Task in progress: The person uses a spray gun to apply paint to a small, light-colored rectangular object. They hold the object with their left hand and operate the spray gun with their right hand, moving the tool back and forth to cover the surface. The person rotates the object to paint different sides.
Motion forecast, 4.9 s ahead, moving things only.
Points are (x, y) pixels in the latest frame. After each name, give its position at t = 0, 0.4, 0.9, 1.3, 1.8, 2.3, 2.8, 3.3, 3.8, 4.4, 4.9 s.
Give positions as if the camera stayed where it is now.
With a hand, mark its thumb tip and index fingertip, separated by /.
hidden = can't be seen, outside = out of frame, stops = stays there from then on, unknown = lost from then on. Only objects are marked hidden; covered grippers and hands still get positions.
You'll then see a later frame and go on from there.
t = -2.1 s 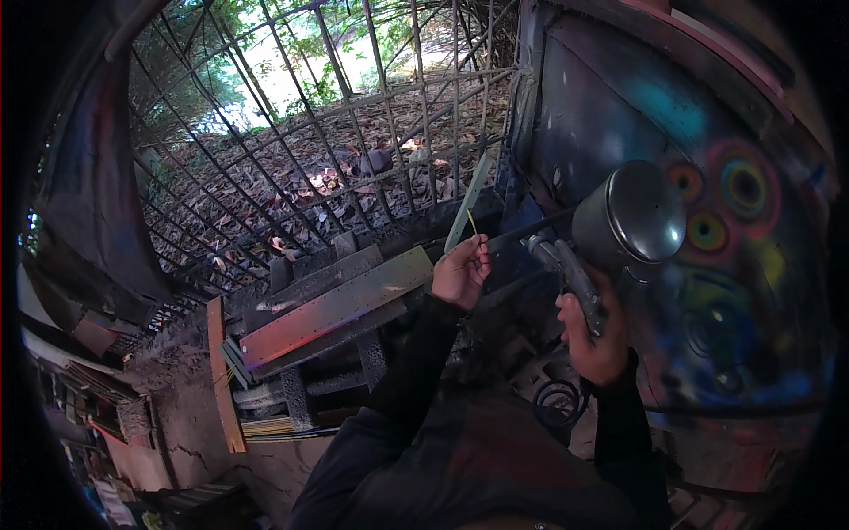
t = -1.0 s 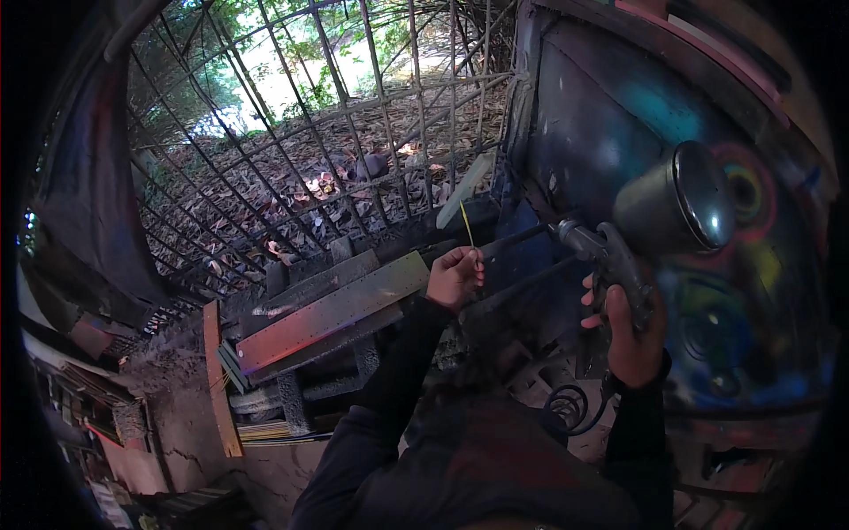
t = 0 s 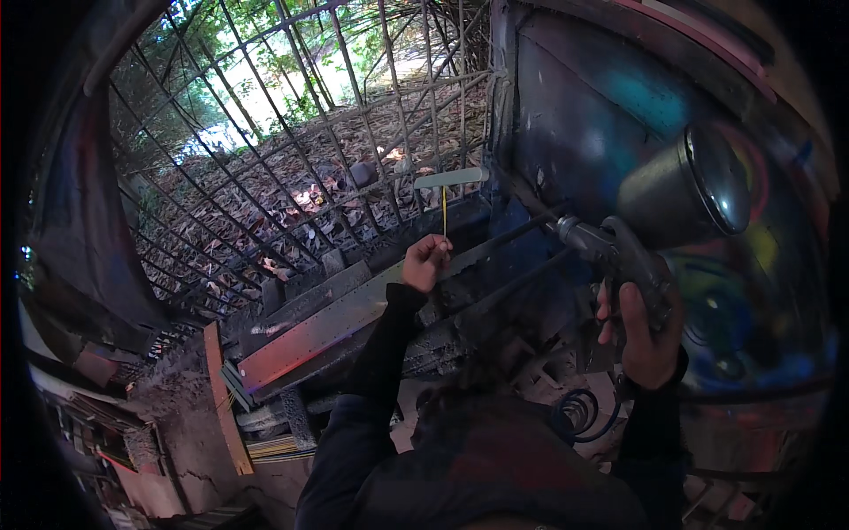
metal spray gun with paint cup: (637, 238) (642, 227) (637, 196) (627, 175) (624, 183) (617, 189) (623, 200) (608, 217) (591, 162) (623, 189) (616, 192)
pale rectangular bar on a thin stick: (448, 178) (433, 188) (463, 234) (470, 241) (469, 227) (465, 217) (464, 206) (457, 198) (470, 207) (459, 228) (461, 228)
left hand: (445, 243)/(449, 249) (439, 245)/(441, 245) (426, 253)/(429, 247) (431, 254)/(435, 248) (432, 249)/(437, 242) (431, 246)/(434, 240) (434, 242)/(434, 237) (430, 242)/(431, 237) (435, 249)/(437, 243) (428, 252)/(428, 246) (425, 252)/(427, 246)
right hand: (628, 285)/(620, 248) (637, 266)/(627, 236) (639, 230)/(622, 220) (624, 216)/(610, 209) (619, 225)/(605, 210) (612, 231)/(599, 212) (614, 246)/(602, 224) (601, 267)/(590, 247) (582, 193)/(571, 194) (618, 215)/(605, 212) (611, 222)/(600, 226)

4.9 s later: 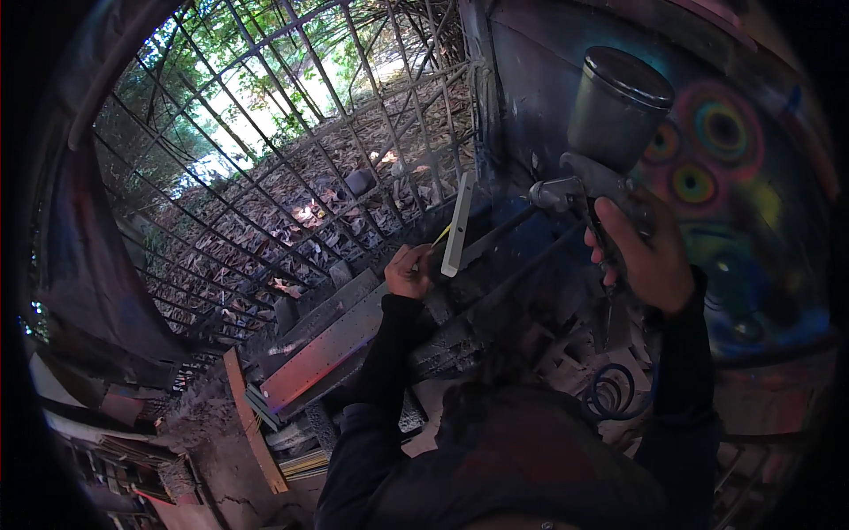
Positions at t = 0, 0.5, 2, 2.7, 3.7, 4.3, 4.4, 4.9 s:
metal spray gun with paint cup: (604, 168) (610, 167) (638, 209) (648, 197) (665, 189) (668, 200) stops
pale rectangular bar on a thin stick: (459, 224) (462, 210) (447, 188) (444, 179) (428, 200) (430, 226) (433, 220) (434, 204)
left hand: (427, 253)/(428, 247) (428, 249)/(428, 246) (418, 236)/(418, 232) (412, 227)/(414, 224) (412, 228)/(412, 222) (411, 230)/(410, 223) (413, 228)/(411, 221) (420, 232)/(418, 227)
right hand: (602, 200)/(593, 205) (607, 203)/(596, 201) (641, 265)/(624, 233) (655, 253)/(638, 228) (679, 231)/(656, 218) (682, 240)/(657, 233) (680, 240)/(655, 233) (675, 244)/(652, 231)

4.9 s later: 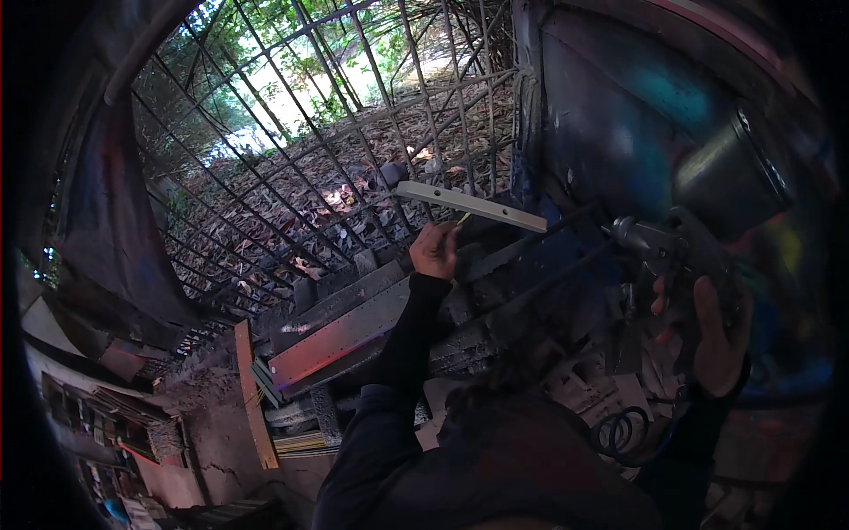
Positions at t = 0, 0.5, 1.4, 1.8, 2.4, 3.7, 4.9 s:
metal spray gun with paint cup: (695, 228) (693, 229) (680, 247) (690, 235) (685, 254) (692, 229) (683, 235)
pale rectangular bar on a thin stick: (471, 205) (474, 219) (487, 222) (485, 221) (482, 216) (458, 166) (459, 164)
right hand: (701, 273)/(681, 259) (699, 277)/(678, 259) (682, 317)/(678, 263) (688, 306)/(683, 253) (686, 325)/(680, 273) (698, 285)/(686, 247) (685, 293)/(670, 255)

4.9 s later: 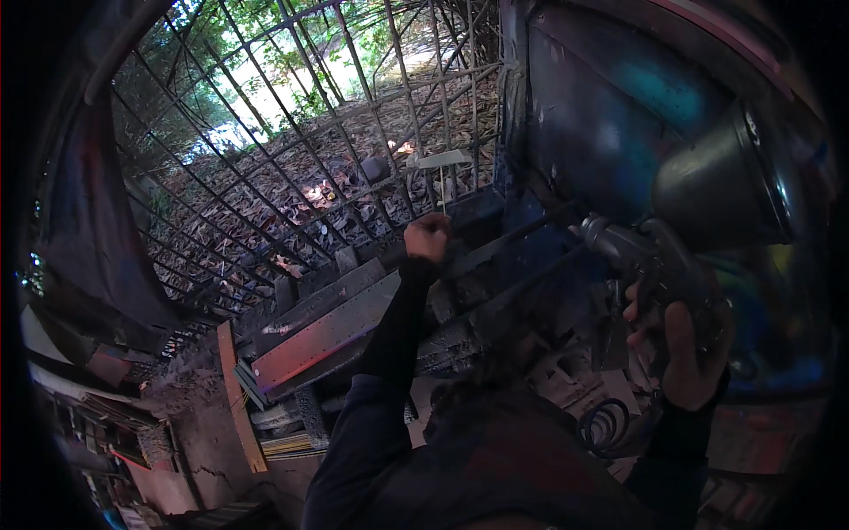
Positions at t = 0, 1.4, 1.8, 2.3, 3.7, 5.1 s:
metal spray gun with paint cup: (677, 238) (583, 218) (617, 226) (660, 241) (673, 247) (630, 238)
pale rectangular bar on a thin stick: (442, 159) (468, 162) (452, 157) (434, 151) (418, 152) (436, 158)
left hand: (443, 219)/(445, 221) (463, 225)/(464, 222) (450, 222)/(453, 218) (441, 214)/(440, 213) (435, 213)/(433, 215) (451, 221)/(448, 225)
right hand: (679, 298)/(663, 258) (561, 289)/(567, 238) (601, 288)/(605, 246) (647, 280)/(642, 258) (666, 286)/(652, 267) (613, 299)/(615, 254)

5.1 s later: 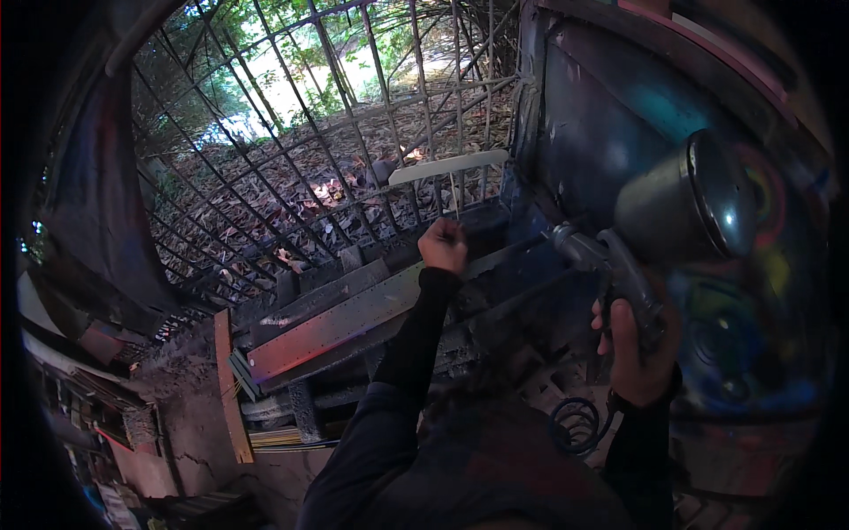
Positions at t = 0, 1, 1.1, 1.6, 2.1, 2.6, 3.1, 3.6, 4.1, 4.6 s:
metal spray gun with paint cup: (634, 252) (596, 277) (611, 271) (697, 264) (682, 267) (675, 264) (673, 267) (667, 271) (661, 273) (655, 274)
pale rectangular bar on a thin stick: (450, 164) (457, 159) (456, 159) (439, 183) (443, 226) (454, 199) (453, 175) (445, 155) (438, 147) (434, 145)
left hand: (459, 227)/(456, 231) (467, 223)/(463, 225) (466, 222)/(464, 226) (446, 224)/(441, 225) (429, 228)/(432, 218) (428, 226)/(426, 218) (412, 214)/(411, 217) (419, 217)/(416, 221) (436, 219)/(429, 226) (440, 223)/(433, 228)
right hand: (615, 308)/(619, 266) (565, 349)/(573, 295) (585, 336)/(593, 286) (690, 295)/(679, 281) (675, 305)/(666, 292) (673, 307)/(662, 288) (669, 311)/(661, 286) (667, 311)/(660, 291) (659, 309)/(646, 298) (650, 309)/(638, 295)

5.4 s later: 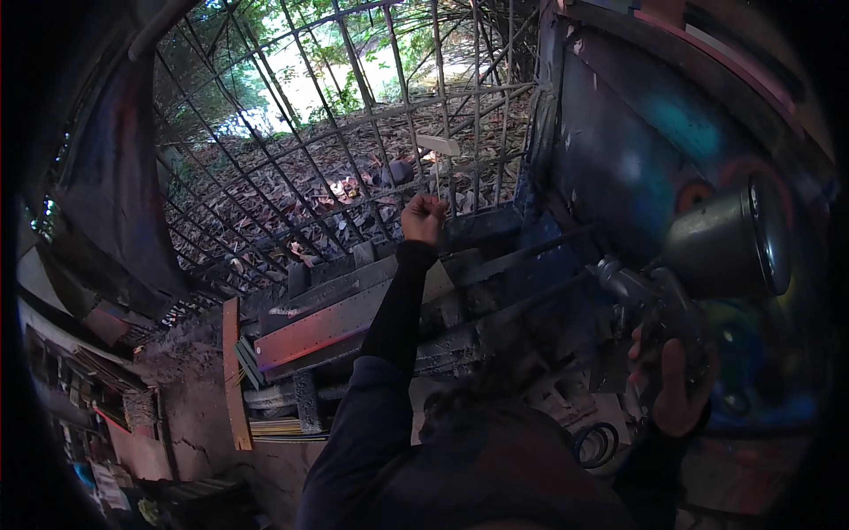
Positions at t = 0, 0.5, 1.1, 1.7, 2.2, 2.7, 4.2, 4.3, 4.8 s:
metal spray gun with paint cup: (678, 281) (683, 272) (673, 273) (659, 274) (653, 274) (650, 267) (642, 254) (640, 251) (602, 253)
pale rectangular bar on a thin stick: (438, 144) (445, 147) (441, 144) (430, 145) (427, 149) (426, 149) (446, 173) (450, 175) (458, 176)
left hand: (444, 200)/(438, 206) (449, 202)/(443, 207) (461, 210)/(457, 214) (442, 215)/(434, 221) (440, 218)/(433, 225) (442, 218)/(434, 226) (444, 227)/(437, 228) (447, 230)/(439, 229) (453, 224)/(446, 224)
right hand: (670, 340)/(670, 298) (680, 338)/(667, 296) (666, 325)/(658, 298) (652, 317)/(646, 289) (649, 311)/(638, 293) (644, 310)/(639, 287) (618, 320)/(626, 269) (613, 317)/(621, 267) (576, 308)/(587, 265)

